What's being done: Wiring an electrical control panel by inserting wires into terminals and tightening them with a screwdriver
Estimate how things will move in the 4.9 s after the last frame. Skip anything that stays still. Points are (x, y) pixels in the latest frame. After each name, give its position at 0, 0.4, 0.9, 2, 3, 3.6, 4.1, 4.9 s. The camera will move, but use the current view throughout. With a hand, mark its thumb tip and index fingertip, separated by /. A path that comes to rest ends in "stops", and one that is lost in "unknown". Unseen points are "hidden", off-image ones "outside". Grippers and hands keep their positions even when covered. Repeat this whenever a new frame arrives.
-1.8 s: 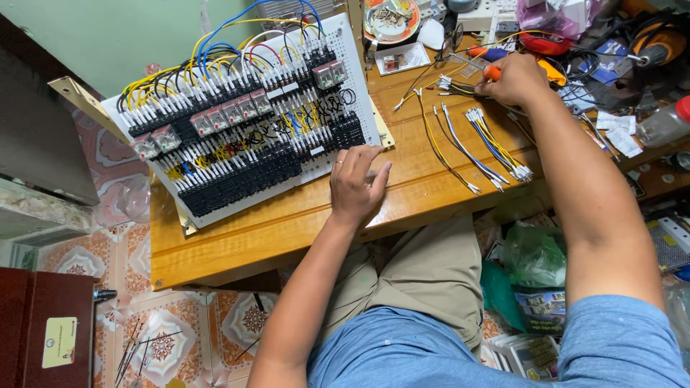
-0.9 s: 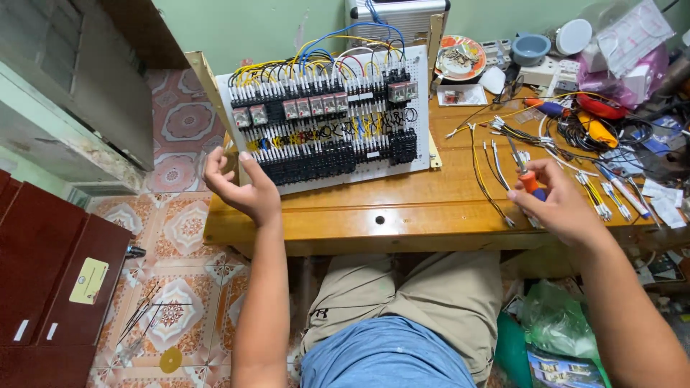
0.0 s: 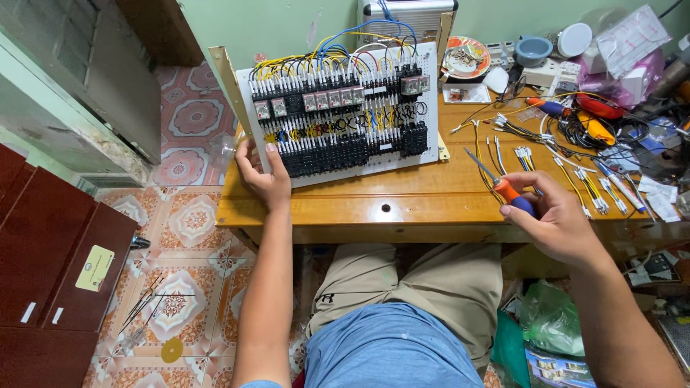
screwdriver with orange and blue handle: (505, 190) (430, 157) (346, 118) hidden (330, 111) (333, 107) (332, 105) hidden
left hand: (268, 147)/(253, 140) (263, 147)/(252, 145) (263, 148)/(252, 146) (329, 126)/(329, 128) (333, 130)/(329, 137) stops
right hand: (504, 211)/(505, 183) (436, 163)/(440, 155) (351, 122)/(350, 122) (323, 118)/(321, 118) (334, 123)/(324, 114) (334, 115)/(320, 100) (337, 118)/(321, 99) (335, 124)/(324, 102)

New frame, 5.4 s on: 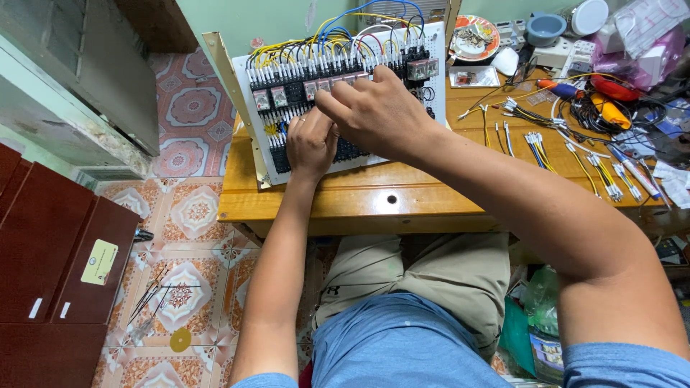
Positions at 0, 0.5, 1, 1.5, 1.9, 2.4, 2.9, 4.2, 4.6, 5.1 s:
screwdriver with orange and blue handle: hidden (352, 109) (374, 120) (359, 136) (356, 137) hidden hidden hidden (344, 145) (345, 144)
left hand: (339, 123)/(336, 119) (343, 122)/(341, 117) (342, 121)/(342, 117) (342, 122)/(341, 117) (344, 119)/(341, 115) (350, 123)/(343, 112) (338, 122)/(343, 109) (328, 112)/(335, 107) stops
right hand: (343, 107)/(331, 104) (356, 108)/(369, 105) (378, 121)/(386, 107) (363, 139)/(369, 128) (355, 145)/(365, 135) (347, 156)/(350, 145) (343, 165)/(339, 161) (344, 162)/(341, 151) (347, 163)/(339, 146) (340, 160)/(343, 147)

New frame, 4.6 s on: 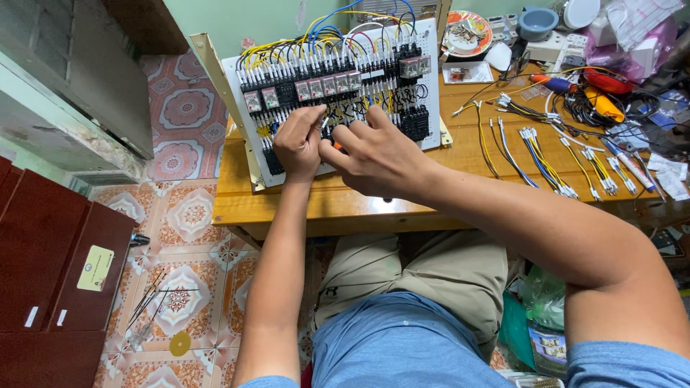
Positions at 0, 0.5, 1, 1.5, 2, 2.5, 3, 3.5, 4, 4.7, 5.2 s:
screwdriver with orange and blue handle: (336, 145) (337, 144) (368, 134) (396, 126) (422, 118) (445, 161) (458, 161) (441, 170) stops
short black wire with white ends: (327, 115) (326, 116) (326, 116) (326, 116) (321, 114) (411, 154) (415, 156) (405, 160) (405, 167) stops
left hand: (320, 113)/(326, 106) (320, 112)/(326, 107) (320, 112)/(326, 106) (321, 112)/(325, 107) (322, 115)/(318, 105) (414, 159)/(415, 152) (407, 159)/(412, 153) (402, 154)/(399, 147) (398, 151)/(398, 158) stops
right hand: (340, 163)/(331, 147) (332, 160)/(335, 148) (341, 159)/(333, 152) (336, 162)/(346, 162) (439, 128)/(436, 127) (421, 164)/(415, 161) (424, 161)/(424, 159) (414, 170)/(413, 167) (412, 175)/(411, 175) stops

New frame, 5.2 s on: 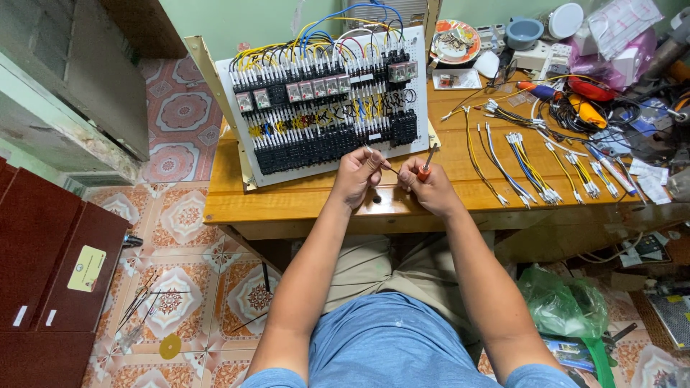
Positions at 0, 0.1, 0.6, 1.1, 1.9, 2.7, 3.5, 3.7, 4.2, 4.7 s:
left hand: (379, 148)/(382, 159) (380, 148)/(382, 158) (391, 159)/(389, 156) (390, 155)/(389, 156) (385, 154)/(386, 155) stops

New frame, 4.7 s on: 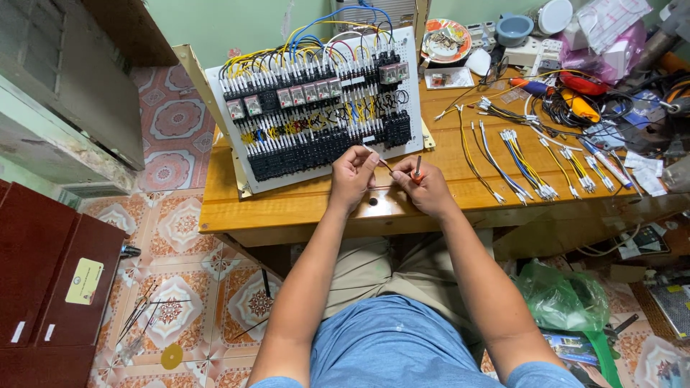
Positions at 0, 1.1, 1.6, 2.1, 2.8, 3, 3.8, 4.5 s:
screwdriver with orange and blue handle: (416, 178) (416, 177) (415, 177) (414, 179) (509, 105) (530, 95) (523, 93) (450, 113)
short black wire with white ends: (387, 166) (386, 166) (386, 168) (387, 167) (488, 104) (506, 106) hidden hidden
left hand: (377, 154)/(377, 153) (382, 157)/(381, 158) (389, 166)/(384, 166) (391, 166)/(385, 164) (395, 170)/(392, 171) (397, 173)/(393, 172) (401, 175)/(395, 176) (281, 111)/(283, 104)
right hand: (394, 176)/(393, 174) (393, 176)/(392, 178) (391, 179)/(393, 177) (390, 182)/(392, 180) (484, 112)/(488, 114) (518, 109)/(528, 109) (513, 108)/(519, 103) (463, 120)/(465, 107)

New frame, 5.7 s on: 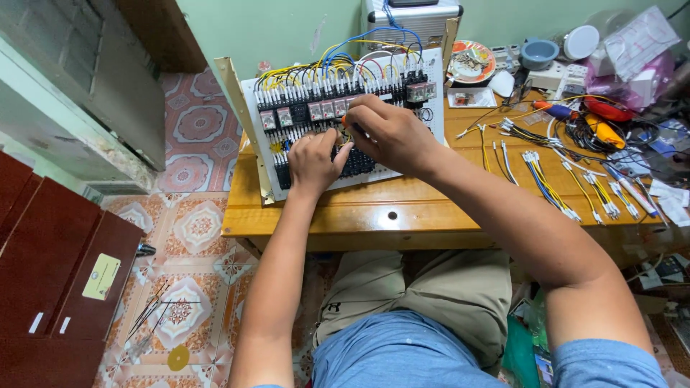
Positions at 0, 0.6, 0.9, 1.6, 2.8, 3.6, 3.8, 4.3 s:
screwdriver with orange and blue handle: (347, 121) hidden hidden (336, 124) (337, 122) (338, 132) (339, 135) (366, 150)
left hand: (351, 144)/(337, 143) (334, 144)/(330, 150) (331, 146)/(330, 151) (336, 142)/(330, 151) stops
right hand: (350, 125)/(350, 123) (326, 140)/(322, 136) (332, 140)/(320, 140) (338, 141)/(320, 119) (339, 139)/(321, 117) (339, 137)/(337, 130) (344, 136)/(352, 134) (370, 153)/(376, 146)

